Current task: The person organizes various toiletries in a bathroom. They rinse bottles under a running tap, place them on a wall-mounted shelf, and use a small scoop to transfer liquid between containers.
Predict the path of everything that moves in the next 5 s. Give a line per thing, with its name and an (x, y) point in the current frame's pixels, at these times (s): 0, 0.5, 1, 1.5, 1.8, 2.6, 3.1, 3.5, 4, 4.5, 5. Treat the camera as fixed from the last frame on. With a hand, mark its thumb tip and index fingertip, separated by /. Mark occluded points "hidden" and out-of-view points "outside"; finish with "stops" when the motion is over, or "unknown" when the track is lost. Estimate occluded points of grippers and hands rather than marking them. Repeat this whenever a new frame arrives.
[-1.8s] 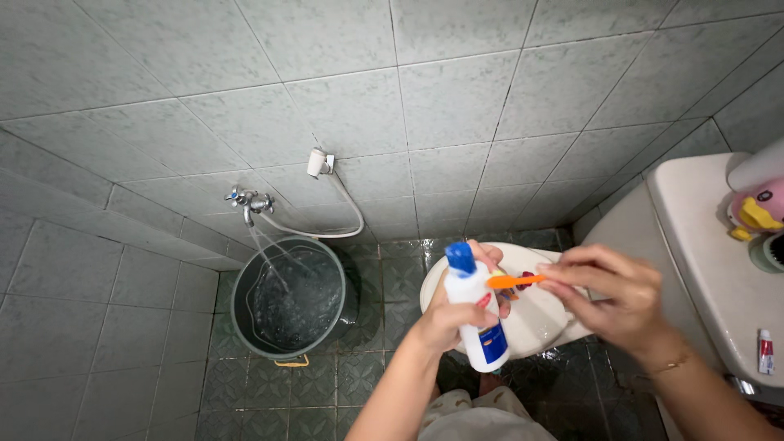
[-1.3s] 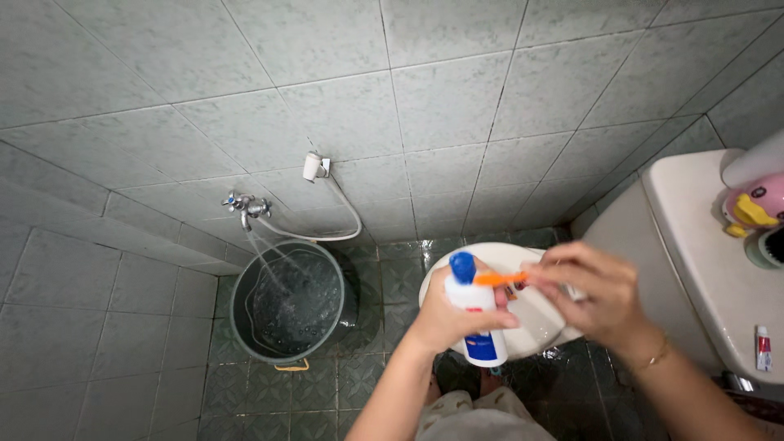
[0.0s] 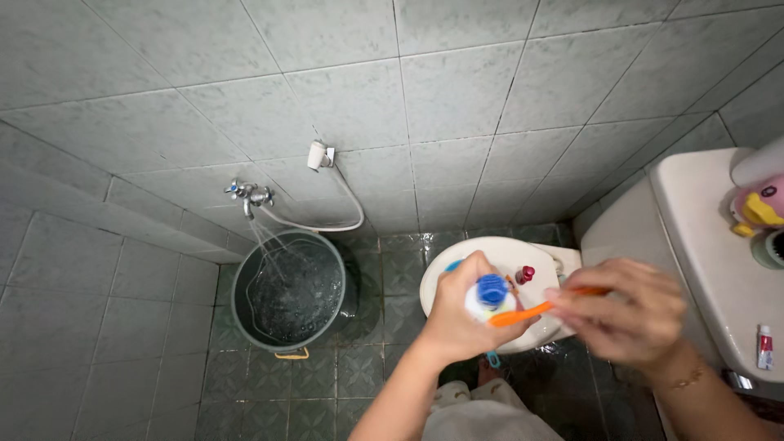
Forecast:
white bottle with blue cap: (489, 299) (499, 294) (464, 308) (445, 263) (440, 258) (421, 283) (449, 299) (429, 306) (419, 299) (420, 308) (411, 285)
orange toothbrush: (548, 305) (548, 301) (512, 321) (466, 300) (455, 287) (505, 321) (475, 331) (713, 289) hidden hidden hidden
left hand: (529, 320)/(492, 294) (529, 300)/(500, 284) (498, 277)/(447, 285) (380, 247)/(405, 249) (364, 269)/(395, 264) (387, 218)/(397, 233) (422, 222)/(435, 239) (420, 262)/(418, 264) (416, 280)/(403, 273) (406, 273)/(414, 280) (427, 278)/(418, 274)
right hand: (549, 304)/(551, 290) (550, 304)/(554, 290) (527, 331)/(521, 308) (487, 311)/(482, 291) (481, 299)/(477, 284) (502, 319)/(508, 306) (493, 331)/(490, 319) (714, 306)/(724, 302) (489, 291)/(488, 286) (429, 280)/(421, 287) (464, 281)/(461, 284)

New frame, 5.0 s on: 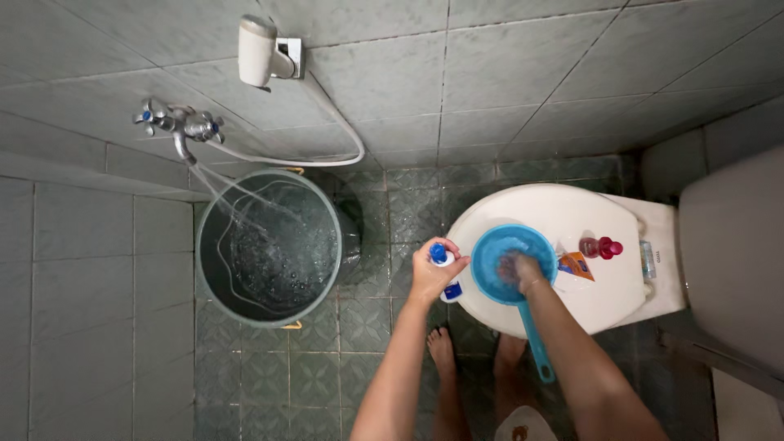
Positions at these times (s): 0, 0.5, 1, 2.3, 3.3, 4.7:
white bottle with blue cap: (445, 268) (446, 273) (433, 264) (438, 263) (420, 295) outside
left hand: (468, 259)/(456, 254) (444, 243)/(450, 251) (461, 264)/(450, 256) (422, 267)/(428, 255) (419, 268)/(425, 272) (527, 228)/(503, 249)
right hand: (505, 249)/(499, 251) (461, 270)/(457, 233) (464, 277)/(457, 251) (483, 248)/(473, 261) (467, 259)/(458, 271) (731, 346)/(756, 322)

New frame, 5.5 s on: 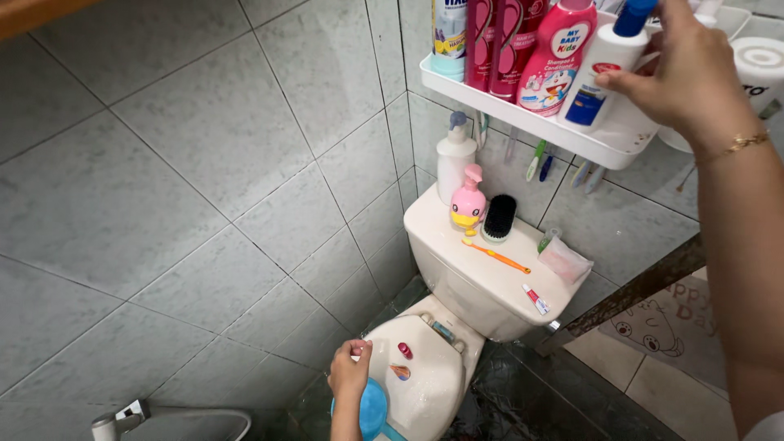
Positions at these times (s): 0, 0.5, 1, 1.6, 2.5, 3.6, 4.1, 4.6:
small red bottle: (404, 350) (404, 350) (404, 350) (402, 331) (427, 314) (563, 90) (560, 102) (560, 102)
left hand: (369, 344)/(363, 347) (359, 353)/(355, 356) (356, 371)/(351, 374) (353, 425)/(349, 422) (405, 313)/(431, 315) (436, 332)/(438, 323) (388, 355)/(390, 343) (356, 430)/(356, 421)
right hand: (601, 80)/(640, 21) (622, 74)/(651, 68) (522, 175)/(531, 165) (405, 335)/(402, 333) (423, 324)/(418, 276) (574, 94)/(584, 47) (554, 173)/(566, 166) (394, 371)/(401, 359)

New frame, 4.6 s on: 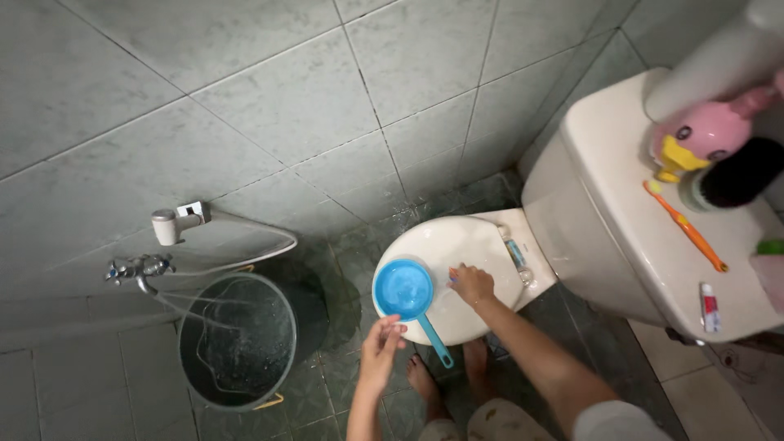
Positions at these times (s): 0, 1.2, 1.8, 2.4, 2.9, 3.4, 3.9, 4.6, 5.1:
orange face cleanser tube: (453, 282) outside hidden outside stops
small clear bottle with blue label: (514, 252) (514, 252) (514, 252) (514, 252) (514, 252) (469, 238) (352, 320) (350, 280) (416, 296)
left hand: (398, 328)/(400, 318) (642, 365)/(639, 320) (628, 364)/(627, 334) (511, 288)/(508, 268) (434, 307)/(432, 294) (428, 290)/(414, 269) (367, 315)/(360, 310) (345, 276)/(365, 282) (397, 267)/(421, 269)

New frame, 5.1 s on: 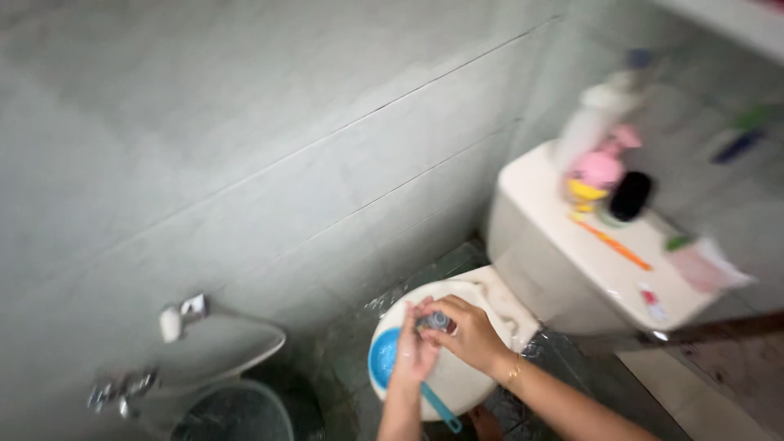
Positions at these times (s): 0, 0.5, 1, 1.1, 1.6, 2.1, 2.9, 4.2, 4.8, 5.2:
small clear bottle with blue label: (436, 322) (771, 249) outside outside outside stops
small clear bottle with green label: (679, 243) (679, 243) (679, 243) (679, 243) (679, 243) (682, 236) outside outside stops
small red and white toothpaste tube: (650, 301) (650, 301) (650, 301) (650, 301) (650, 301) (650, 301) (645, 306) outside outside outside
left hand: (409, 309)/(430, 307) (505, 300)/(484, 283) (622, 284)/(596, 262) (634, 286)/(609, 264) (679, 284)/(665, 270) (662, 310)/(659, 292) (651, 331)/(650, 322) outside (714, 326)/(688, 298) (689, 321)/(665, 296)
right hand: (429, 334)/(429, 310) (760, 268)/outside outside outside outside (689, 237)/(697, 220) outside outside outside outside

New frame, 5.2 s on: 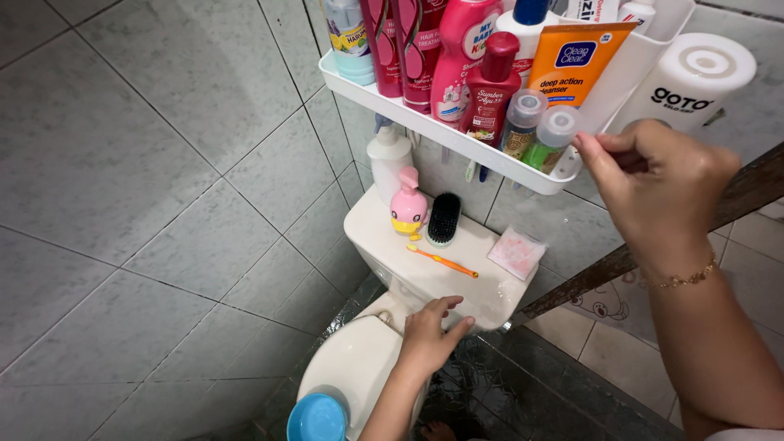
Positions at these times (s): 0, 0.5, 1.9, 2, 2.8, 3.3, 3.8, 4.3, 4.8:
pink and white plastic packet: (517, 254) (517, 254) (485, 276) (458, 303) (424, 323) (626, 134) (581, 137) (578, 122) (562, 141)
left hand: (471, 322)/(458, 302) (462, 317)/(451, 298) (430, 319)/(425, 300) (426, 299)/(432, 293) (386, 316)/(374, 310) (404, 328)/(382, 317) (397, 336)/(377, 326) stops
right hand: (581, 131)/(602, 141) (592, 137)/(593, 148) (496, 277)/(500, 266) (468, 301)/(469, 272) (429, 324)/(425, 314) (624, 108)/(676, 79) (595, 112)/(621, 98) (597, 127)/(621, 138) (591, 121)/(601, 121)

